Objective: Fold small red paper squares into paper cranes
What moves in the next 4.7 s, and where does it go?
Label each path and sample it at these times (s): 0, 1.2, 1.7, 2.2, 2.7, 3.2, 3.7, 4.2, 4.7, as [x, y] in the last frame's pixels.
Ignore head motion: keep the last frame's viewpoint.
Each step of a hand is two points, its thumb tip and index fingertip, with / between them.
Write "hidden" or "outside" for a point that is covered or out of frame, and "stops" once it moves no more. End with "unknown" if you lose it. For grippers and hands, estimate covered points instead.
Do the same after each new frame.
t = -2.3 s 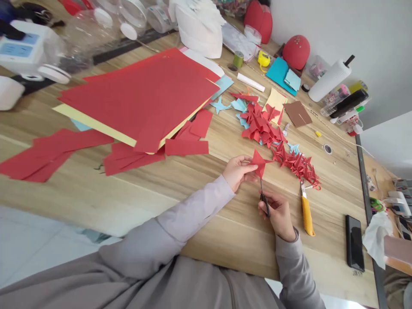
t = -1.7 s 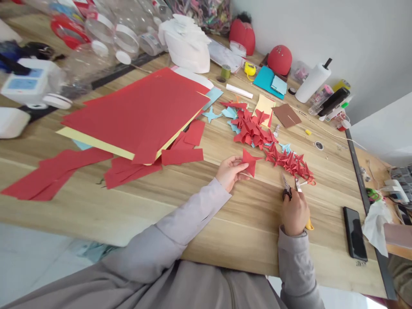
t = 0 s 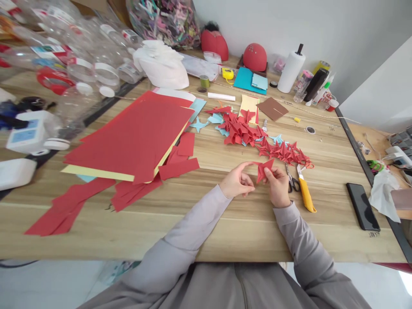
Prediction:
red paper star: [264, 170] [257, 171] [255, 176] [250, 180] [252, 182] [252, 177] [259, 177] stops
left hand: [258, 190]/[255, 164] [256, 176]/[251, 175] [256, 177]/[251, 180] [249, 166]/[251, 178] [258, 180]/[254, 181] [254, 172]/[252, 173] [258, 180]/[260, 174] [256, 182]/[256, 182] [260, 185]/[261, 180]
right hand: [265, 169]/[265, 171] [258, 174]/[266, 161] [250, 184]/[257, 164] [253, 180]/[254, 165] [256, 176]/[257, 179] [261, 174]/[262, 161] [260, 176]/[256, 173] stops

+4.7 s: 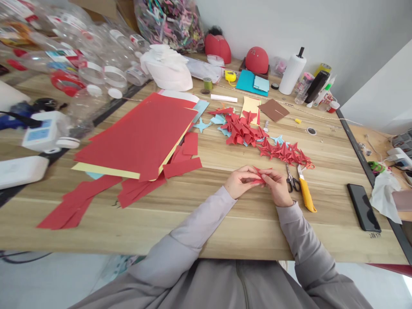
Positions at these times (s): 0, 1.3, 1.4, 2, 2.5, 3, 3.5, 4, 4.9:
left hand: [261, 184]/[262, 180] [259, 181]/[256, 180] [259, 181]/[255, 180] [259, 180]/[254, 180] [260, 180]/[251, 180] [260, 180]/[251, 180] [259, 177]/[252, 179] [259, 180]/[250, 177] [258, 181]/[252, 175]
right hand: [262, 176]/[260, 172] [257, 180]/[255, 178] stops

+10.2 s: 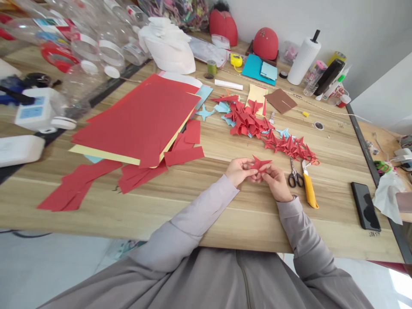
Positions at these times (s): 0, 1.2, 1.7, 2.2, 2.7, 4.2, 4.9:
left hand: [262, 172]/[257, 163] [261, 169]/[258, 164] [261, 172]/[259, 170] [262, 175]/[262, 171] [262, 172]/[262, 172] [263, 174]/[262, 174] [264, 171]/[258, 171]

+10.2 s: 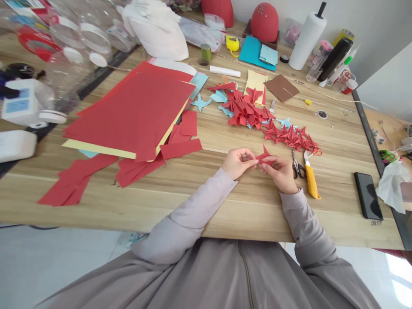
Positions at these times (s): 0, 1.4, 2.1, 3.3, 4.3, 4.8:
left hand: [262, 162]/[255, 161] [262, 165]/[257, 158] [264, 170]/[258, 160] [262, 165]/[257, 155] [262, 168]/[261, 161] [262, 168]/[260, 156]

